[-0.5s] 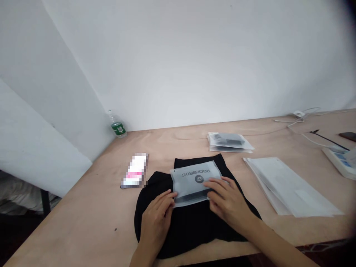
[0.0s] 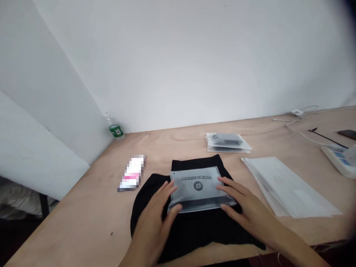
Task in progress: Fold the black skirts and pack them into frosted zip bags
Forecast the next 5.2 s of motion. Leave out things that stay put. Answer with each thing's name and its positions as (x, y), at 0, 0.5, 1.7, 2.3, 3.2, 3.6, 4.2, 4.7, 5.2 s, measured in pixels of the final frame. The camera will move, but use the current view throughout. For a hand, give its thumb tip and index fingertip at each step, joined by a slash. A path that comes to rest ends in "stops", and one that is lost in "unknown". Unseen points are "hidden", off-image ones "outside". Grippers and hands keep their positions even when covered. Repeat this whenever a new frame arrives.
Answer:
frosted zip bag with black skirt inside: (199, 189) (197, 189) (215, 148) (224, 138) stops
black skirt: (195, 220) (195, 220) (195, 220) (195, 220) (201, 198) (204, 201) (202, 209) (196, 212) (192, 196)
left hand: (178, 206)/(177, 187) (208, 198)/(198, 174) (169, 173)/(172, 166) (178, 176)/(181, 174) (174, 161)/(172, 159) (175, 171)/(173, 170) (165, 197)/(172, 196) (140, 243)/(144, 247) (145, 199)/(141, 188)
right hand: (225, 205)/(216, 188) (199, 192)/(197, 174) (233, 138)/(234, 138) (232, 146)/(231, 146) (219, 158)/(220, 156) (227, 165)/(226, 165) (234, 185)/(225, 179) (260, 226)/(255, 228) (241, 191)/(241, 179)

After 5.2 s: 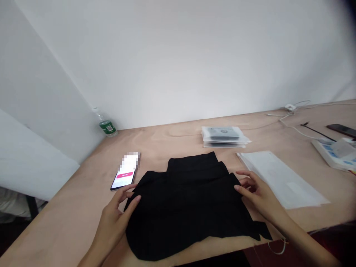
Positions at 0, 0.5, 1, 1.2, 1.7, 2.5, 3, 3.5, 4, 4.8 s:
black skirt: (188, 194) (185, 196) (180, 196) (179, 195) (192, 193) (196, 192) (193, 192) (191, 192) (192, 191) (191, 199)
frosted zip bag with logo: (284, 179) (284, 179) (284, 179) (284, 179) (284, 179) (284, 179) (284, 179) (284, 179) (219, 170) (171, 166)
left hand: (140, 198)/(135, 186) (127, 203)/(123, 198) (132, 196)/(128, 203) (164, 188)/(162, 189) (176, 194)/(167, 184) (185, 207)/(192, 189) (182, 207)/(192, 199) (181, 208)/(191, 201) (192, 213)/(195, 195) (163, 188)/(168, 175)
right hand: (237, 186)/(237, 174) (226, 187)/(222, 181) (177, 217)/(172, 199) (189, 198)/(181, 176) (210, 194)/(195, 185) (208, 185)/(206, 174) (203, 184)/(199, 170) (232, 177)/(238, 163) (222, 200)/(214, 181) (193, 175)/(198, 172)

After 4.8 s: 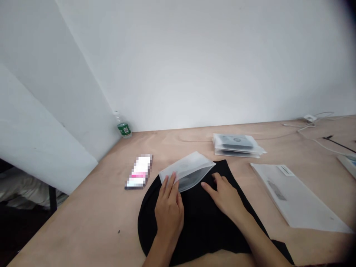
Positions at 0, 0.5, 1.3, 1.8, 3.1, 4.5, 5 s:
black skirt: (202, 206) (207, 208) (206, 190) (210, 185) hidden hidden hidden
frosted zip bag with logo: (186, 171) (182, 169) (191, 173) (205, 179) (204, 189) (196, 193) (205, 199)
left hand: (176, 191)/(181, 179) (172, 191)/(175, 178) (185, 204)/(199, 181) (198, 207)/(217, 190) (174, 212)/(182, 212) (164, 210)/(164, 219) (179, 215)/(181, 193)
right hand: (205, 182)/(210, 178) (221, 194)/(218, 191) (204, 185)/(206, 178) (206, 184)/(206, 179) (188, 207)/(187, 178) (233, 209)/(229, 211) (233, 218)/(227, 191)

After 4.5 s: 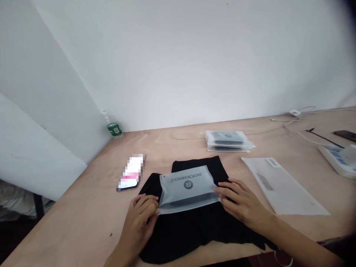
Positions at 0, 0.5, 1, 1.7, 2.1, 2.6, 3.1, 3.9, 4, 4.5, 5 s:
frosted zip bag with logo: (188, 190) (196, 195) (193, 195) (196, 190) (229, 126) (226, 133) (229, 134) stops
black skirt: (192, 223) (192, 223) (192, 223) (192, 223) (192, 223) (192, 223) (199, 203) (201, 200) (201, 201) (201, 206) (195, 206)
left hand: (157, 209)/(157, 218) (171, 213)/(173, 191) (201, 206)/(192, 180) (171, 187)/(174, 175) (169, 183)/(171, 175) (174, 187)/(177, 180) (176, 162)/(173, 160) (177, 172)/(177, 170) (176, 175)/(177, 173) (166, 205)/(175, 198) (146, 231)/(150, 228)
right hand: (225, 202)/(221, 204) (224, 211)/(218, 185) (199, 202)/(196, 180) (213, 203)/(205, 204) (248, 122)/(251, 120) (237, 143)/(235, 140) (218, 160)/(216, 153) (228, 164)/(223, 162) (229, 167)/(223, 165) (243, 191)/(229, 187) (258, 219)/(253, 216)

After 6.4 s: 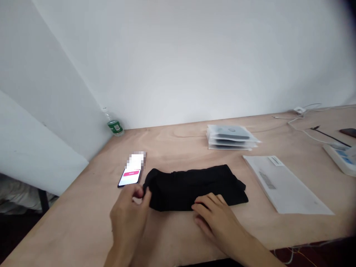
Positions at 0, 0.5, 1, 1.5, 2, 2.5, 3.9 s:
black skirt: (194, 188) (206, 185) (201, 187) (199, 189) (199, 191) (199, 190) (197, 194)
frosted zip bag with white label: (285, 185) (285, 185) (285, 185) (285, 185) (285, 185) (285, 185) (173, 162)
left hand: (149, 191)/(143, 198) (198, 208)/(198, 201) (176, 192)/(159, 181) (193, 205)/(198, 193) (193, 217)/(201, 219) (219, 226)/(214, 196) (165, 179)/(174, 165)
right hand: (200, 217)/(192, 211) (214, 203)/(200, 189) (216, 207)/(203, 193) (219, 199)/(215, 185) (216, 202)/(213, 188) (250, 184)/(253, 176) (201, 188)/(201, 174)

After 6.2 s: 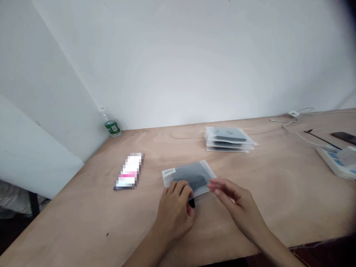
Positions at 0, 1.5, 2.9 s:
frosted zip bag with white label: (189, 180) (191, 183) (190, 189)
left hand: (188, 204)/(193, 197) (161, 209)/(168, 207) (201, 198)/(189, 174)
right hand: (215, 191)/(208, 182) (174, 212)/(167, 207) (187, 195)/(186, 173)

